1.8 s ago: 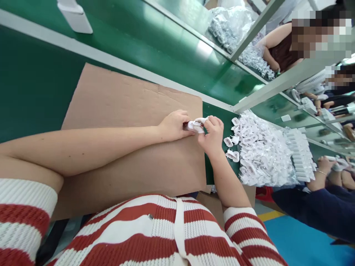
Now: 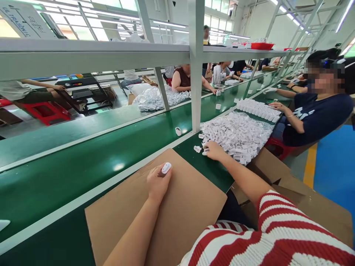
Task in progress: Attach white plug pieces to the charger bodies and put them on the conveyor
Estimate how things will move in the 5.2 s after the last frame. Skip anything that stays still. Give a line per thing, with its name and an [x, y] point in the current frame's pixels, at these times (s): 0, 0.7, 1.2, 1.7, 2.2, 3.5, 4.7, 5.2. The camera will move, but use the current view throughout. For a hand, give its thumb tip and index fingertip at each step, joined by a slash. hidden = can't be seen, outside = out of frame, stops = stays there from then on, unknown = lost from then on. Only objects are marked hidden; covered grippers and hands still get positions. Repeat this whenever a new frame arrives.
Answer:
white charger body: [166, 168] [158, 167] [131, 152] [118, 161] [118, 161] [118, 161] [118, 161] hidden
white plug piece: [167, 166] [159, 164] [130, 149] [113, 158] [113, 158] [113, 158] hidden hidden
white charger body: [178, 131] [178, 131] [178, 131] [178, 131] [184, 161] [169, 173] [187, 152] [143, 148]
white plug piece: hidden [196, 150] [202, 148] [204, 141] [194, 151] [174, 168] [184, 150] [139, 145]
white plug piece: hidden hidden hidden hidden hidden hidden [198, 149] [190, 149]
left hand: [170, 168]/[168, 165] [165, 164]/[160, 164] [140, 152]/[135, 153] [160, 141]/[148, 139] [186, 164]/[181, 156] [186, 168]/[183, 170] [180, 157]/[175, 157] [137, 154]/[123, 153]
right hand: [205, 153]/[204, 149] [196, 154]/[195, 150] [192, 163]/[192, 155] [191, 152]/[188, 150] [191, 152]/[190, 150] [188, 161]/[182, 164] [201, 150]/[198, 146] [193, 153]/[187, 148]

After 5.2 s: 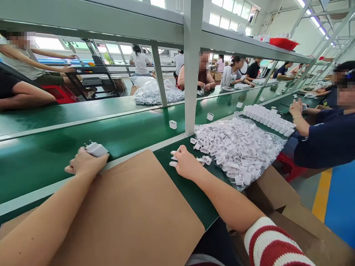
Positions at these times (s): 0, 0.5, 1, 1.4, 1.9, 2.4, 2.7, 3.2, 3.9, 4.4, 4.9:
white charger body: [99, 151] [54, 172] [54, 172] [54, 172] [54, 172] [54, 172] [54, 172] [54, 172] [54, 172] hidden hidden
white plug piece: [92, 146] [47, 169] [47, 169] [47, 169] [47, 169] [47, 169] hidden hidden hidden hidden hidden
white charger body: [173, 125] [173, 125] [156, 128] [137, 176] [134, 196] [133, 198] [133, 199] [131, 201] [116, 169] [94, 149] [39, 177]
white plug piece: [174, 157] [158, 185] [154, 169] [145, 177] [127, 192] [119, 202] [118, 204] [125, 202] [112, 164] [89, 146] [28, 175]
white charger body: [210, 117] [210, 117] [210, 117] [210, 117] [210, 117] [210, 117] [210, 117] [210, 117] [210, 117] [210, 117] [148, 137]
white plug piece: hidden hidden hidden hidden hidden hidden hidden hidden [196, 162] [176, 160] [169, 163]
left hand: [109, 153]/[91, 150] [160, 136]/[153, 128] [166, 130]/[162, 127] [161, 176]/[150, 170] [162, 197]/[152, 182] [155, 194]/[154, 193] [155, 194]/[153, 195] [156, 194]/[150, 198] [136, 163]/[132, 160] [111, 144]/[83, 139] [159, 137]/[152, 135]
right hand: [177, 162]/[172, 155] [163, 187]/[160, 183] [160, 172]/[163, 164] [158, 173]/[158, 161] [152, 184]/[155, 177] [153, 188]/[141, 181] [149, 187]/[142, 183] [155, 185]/[148, 189] [198, 164]/[190, 156] [179, 164]/[174, 158] [165, 168]/[166, 158]

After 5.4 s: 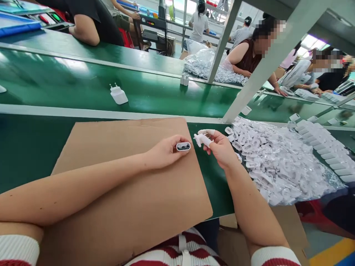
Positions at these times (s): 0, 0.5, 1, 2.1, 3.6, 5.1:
white charger body: [183, 146] [181, 151] [176, 151] [184, 146] [149, 100] [149, 100]
white plug piece: [200, 139] [189, 144] [181, 150] [187, 144] [147, 95] [147, 95]
white charger body: [246, 110] [246, 110] [246, 110] [246, 110] [246, 110] [180, 150]
white plug piece: hidden hidden hidden hidden [224, 132] [182, 146]
left hand: [189, 152]/[189, 142] [187, 157]/[186, 153] [187, 157]/[183, 156] [186, 153]/[188, 141] [188, 107]/[186, 89] [189, 156]/[188, 154]
right hand: [200, 138]/[199, 133] [192, 148]/[189, 142] [188, 149]/[180, 144] [189, 149]/[185, 142] [208, 132]/[213, 125] [192, 147]/[190, 140]

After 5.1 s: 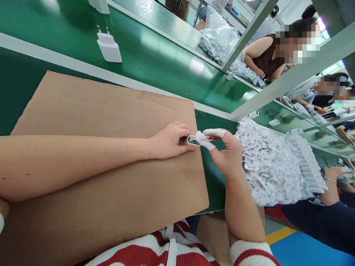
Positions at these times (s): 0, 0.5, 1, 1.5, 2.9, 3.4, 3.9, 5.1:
white charger body: [192, 140] [186, 141] [183, 141] [191, 145] hidden outside stops
white plug piece: [201, 137] [193, 139] [191, 140] [195, 139] hidden [197, 68] stops
white charger body: [254, 115] [254, 115] [254, 115] [254, 115] [254, 115] [254, 115] [193, 111] [190, 139]
white plug piece: hidden hidden hidden hidden [252, 140] [244, 138] [250, 141] [173, 142]
right hand: [204, 140]/[204, 132] [201, 141]/[191, 135] [202, 141]/[192, 136] [203, 143]/[192, 137] [221, 136]/[222, 125] [219, 136]/[215, 129] [221, 133]/[215, 129] [201, 139]/[198, 128]

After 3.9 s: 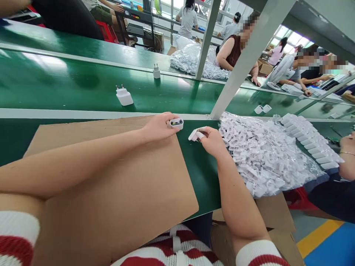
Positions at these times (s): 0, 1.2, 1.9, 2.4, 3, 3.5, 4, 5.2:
white charger body: [176, 123] [96, 154] [72, 163] [116, 108] outside stops
white plug piece: [193, 135] [63, 153] [107, 155] [127, 102] [93, 89] stops
white charger body: [148, 105] [148, 105] [148, 105] [148, 105] [148, 105] [156, 110] [131, 145] [128, 145]
white plug piece: hidden hidden hidden [214, 158] [151, 141] [173, 136] [135, 143] [145, 142]
left hand: [180, 129]/[181, 123] [172, 154]/[169, 153] [171, 154]/[168, 153] [153, 112]/[150, 109] [161, 105]/[155, 87] [176, 117]/[174, 112] [177, 148]/[170, 148] [175, 147]/[170, 147]
right hand: [200, 135]/[194, 133] [173, 146]/[168, 137] [178, 149]/[168, 143] [227, 160]/[221, 153] [175, 137]/[176, 132] [185, 134]/[187, 129] [176, 140]/[169, 134] [177, 141]/[170, 136]

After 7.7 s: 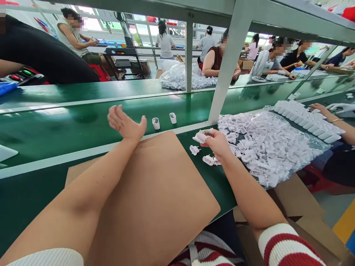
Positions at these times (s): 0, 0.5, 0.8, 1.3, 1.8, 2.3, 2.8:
white charger body: [156, 123] [168, 144] [175, 163] [170, 165] [172, 165] [172, 165] [173, 154]
white plug piece: [199, 137] [191, 146] [176, 157] [173, 163] [172, 163] [172, 164] [175, 150]
left hand: [149, 119]/[135, 114] [172, 145]/[172, 140] [181, 169]/[178, 162] [180, 168]/[175, 168] [180, 169]/[175, 170] [180, 168]/[174, 169] [176, 157]/[174, 155]
right hand: [196, 136]/[200, 134] [188, 146]/[190, 139] [179, 157]/[176, 153] [180, 160]/[172, 160] [178, 160]/[169, 159] [179, 160]/[170, 158] [182, 155]/[179, 140]

